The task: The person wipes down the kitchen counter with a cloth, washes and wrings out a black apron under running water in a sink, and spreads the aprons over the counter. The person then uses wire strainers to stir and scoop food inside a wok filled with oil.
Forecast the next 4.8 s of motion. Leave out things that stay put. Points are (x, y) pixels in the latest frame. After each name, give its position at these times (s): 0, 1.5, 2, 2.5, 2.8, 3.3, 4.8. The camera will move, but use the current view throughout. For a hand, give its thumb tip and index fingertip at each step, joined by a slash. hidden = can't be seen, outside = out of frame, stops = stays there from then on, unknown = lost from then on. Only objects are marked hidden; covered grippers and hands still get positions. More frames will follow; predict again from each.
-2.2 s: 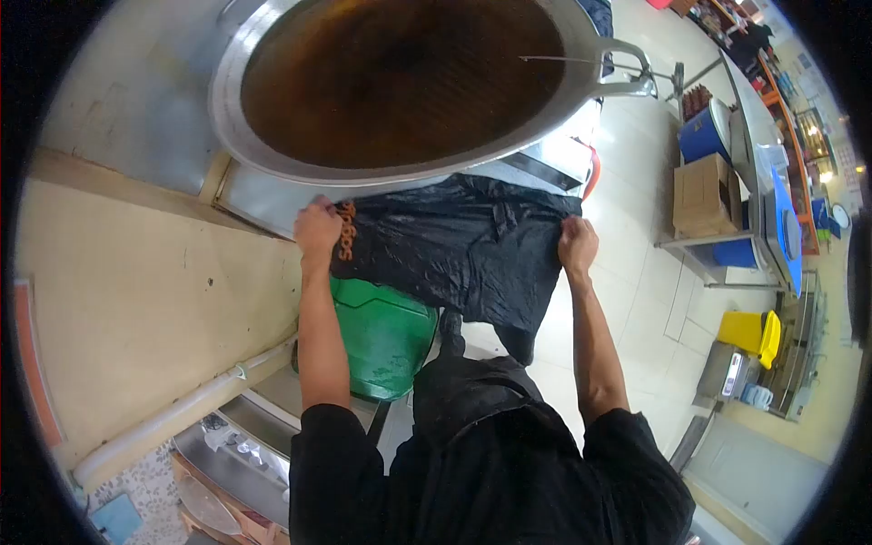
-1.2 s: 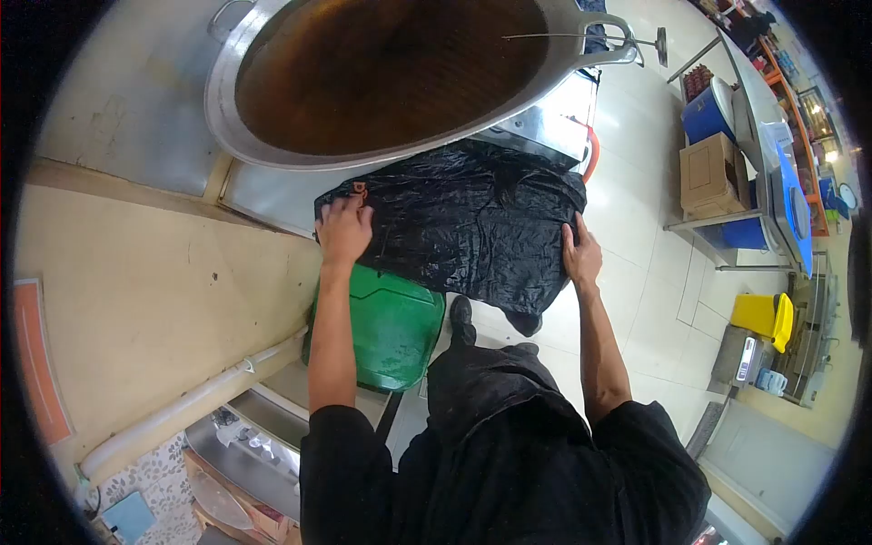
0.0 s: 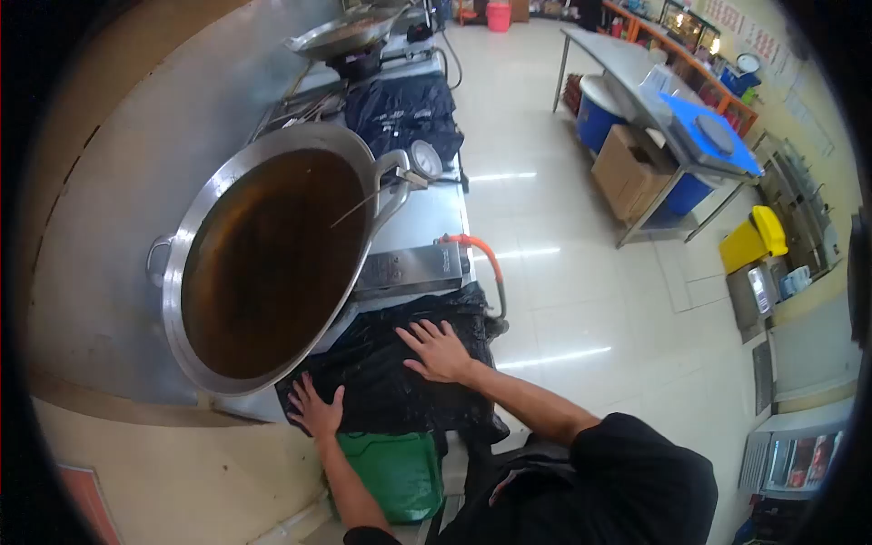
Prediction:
black apron with orange Sagala logo: hidden (420, 31) (420, 31) (415, 27) (418, 15) outside outside
left hand: (343, 390)/(306, 376) (479, 64)/(465, 68) (461, 21)/(457, 23) (420, 28)/(417, 28) (423, 10)/(422, 12) outside outside
right hand: (414, 363)/(407, 333) (600, 150)/(603, 153) (462, 28)/(461, 30) (431, 24)/(423, 21) (430, 12)/(419, 8) outside outside

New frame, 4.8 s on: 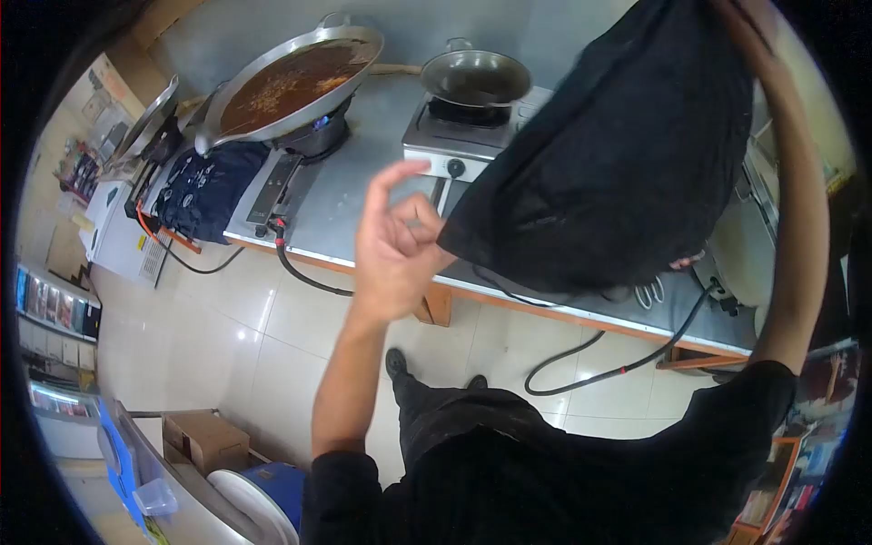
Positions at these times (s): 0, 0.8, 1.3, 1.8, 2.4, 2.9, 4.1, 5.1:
black apron with orange Sagala logo: (613, 170) (383, 208) (411, 219) (532, 200) (645, 144) (593, 134) (402, 201) (396, 233)
left hand: (453, 236)/(416, 161) (311, 223)/(306, 222) (490, 209)/(520, 195) (668, 247)/(672, 175) outside (463, 33)/(473, 44) (307, 217)/(308, 218) (330, 215)/(329, 205)
right hand: outside (431, 202)/(436, 196) (507, 263)/(516, 261) (694, 198)/(697, 163) (731, 113)/(740, 105) (746, 46)/(733, 38) (339, 206)/(342, 203) (453, 242)/(452, 226)

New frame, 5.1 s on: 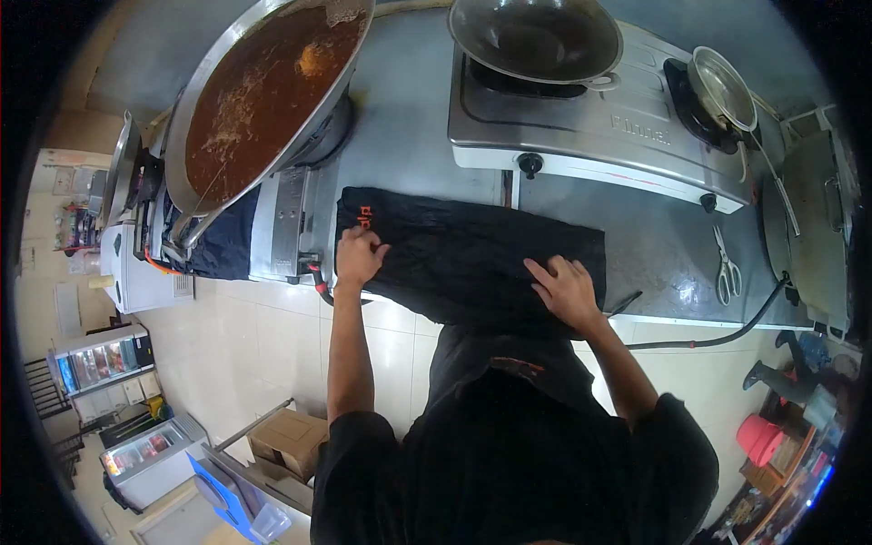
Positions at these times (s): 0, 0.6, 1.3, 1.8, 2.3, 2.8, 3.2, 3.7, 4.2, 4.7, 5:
black apron with orange Sagala logo: (470, 262) (449, 245) (435, 241) (430, 233) (462, 241) (458, 254) (449, 234) (426, 241) (348, 245) (333, 243) (333, 243)
left hand: (377, 246)/(371, 232) (392, 216)/(388, 196) (382, 200)/(369, 182) (383, 179)/(378, 158) (469, 292)/(467, 255) (391, 285)/(365, 273) (425, 314)/(419, 307) (408, 329)/(414, 317) (295, 381)/(297, 383) (262, 385)/(265, 383) (206, 331)/(210, 330)
right hand: (550, 281)/(547, 263) (492, 275)/(494, 256) (418, 185)/(417, 156) (506, 241)/(505, 224) (525, 214)/(531, 197) (542, 291)/(552, 268) (455, 354)/(460, 335) (504, 366)/(508, 368) (374, 259)/(357, 231) (318, 335)/(323, 325) (221, 293)/(231, 293)

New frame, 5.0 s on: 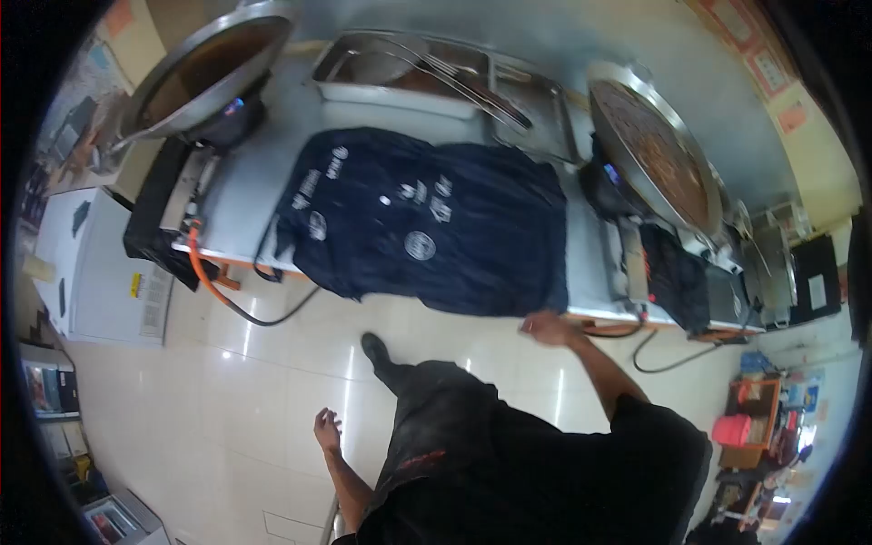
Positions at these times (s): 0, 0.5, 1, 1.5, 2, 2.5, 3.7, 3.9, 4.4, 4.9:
fine mesh skimmer with wire handle: (395, 63) (395, 58) (357, 28) (382, 32) (387, 42) (392, 51) (417, 34) (413, 40) (454, 18) outside
wire spider strainer with wooden handle: (436, 76) (436, 76) (436, 76) (436, 76) (436, 76) (425, 74) (451, 47) (451, 47) (450, 65) (445, 71)
left hand: (329, 410)/(328, 407) (291, 428)/(296, 431) (252, 386)/(254, 380) (301, 359)/(304, 356) (351, 251)/(355, 250) (484, 127)/(477, 130) (426, 167)/(429, 159) (496, 156)/(502, 133) (523, 111)/(529, 107) (523, 115)/(525, 106)
right hand: (519, 331)/(525, 332) (497, 134)/(506, 127) (373, 109)/(373, 99) (325, 114)/(342, 99) (346, 52)/(365, 45) (347, 46)/(348, 49) (379, 73)/(391, 71) (399, 107)/(407, 97) (461, 28)/(475, 42) (579, 39)/(570, 50)

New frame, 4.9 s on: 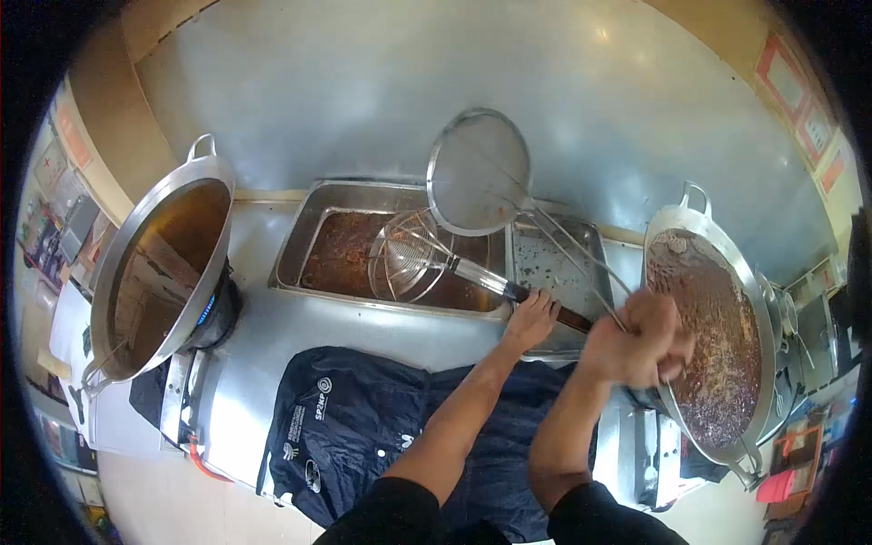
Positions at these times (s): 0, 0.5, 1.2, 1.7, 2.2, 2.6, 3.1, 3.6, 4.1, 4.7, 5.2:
fine mesh skimmer with wire handle: (490, 184) (384, 188) (532, 178) (844, 323) (805, 388) (766, 379) (740, 367) (762, 314) (819, 341) (825, 357) (759, 366)
left hand: (551, 318)/(554, 301) (548, 310)/(549, 304) (541, 359)/(547, 332) (379, 524)/(385, 511) outside/(354, 537) outside outside outside outside outside outside
right hand: (656, 313)/(635, 341) (515, 411)/(528, 420) (700, 441)/(661, 464) unknown

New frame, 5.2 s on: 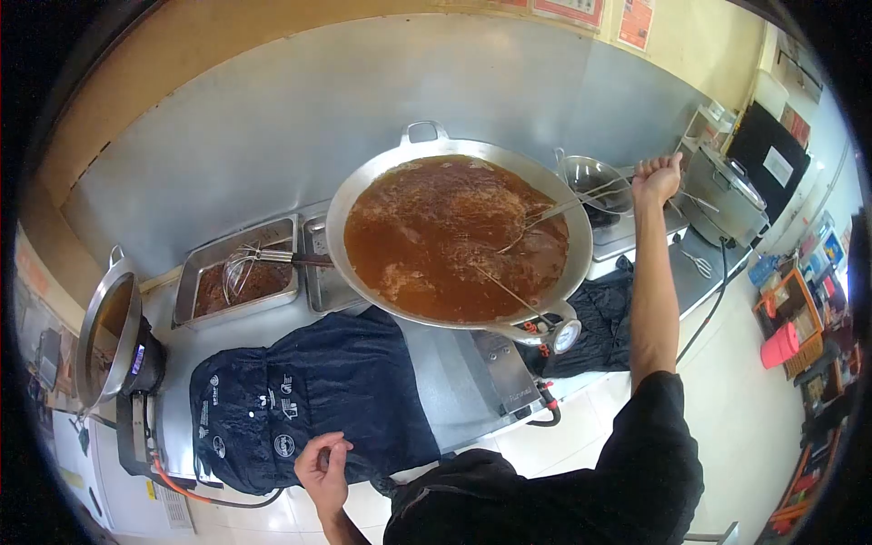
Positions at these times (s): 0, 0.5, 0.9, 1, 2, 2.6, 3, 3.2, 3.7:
fine mesh skimmer with wire handle: (525, 225) (456, 195) (467, 177) (488, 175) (317, 223) (138, 231) (126, 320) (182, 309) (249, 368)
left hand: (342, 444)/(338, 435) (343, 439)/(341, 430) (330, 444)/(327, 436) (328, 448)/(325, 440) (199, 477)/(199, 472) (182, 486)/(182, 481) (193, 480)/(195, 479) (186, 489)/(187, 487) (380, 513)/(384, 506)
right hand: (683, 152)/(665, 169) (659, 158)/(639, 166) (677, 151)/(656, 159) (691, 145)/(668, 156) (151, 175)/(198, 176) (103, 298)/(115, 284) (172, 402)/(176, 392) (254, 395)/(242, 384) outside

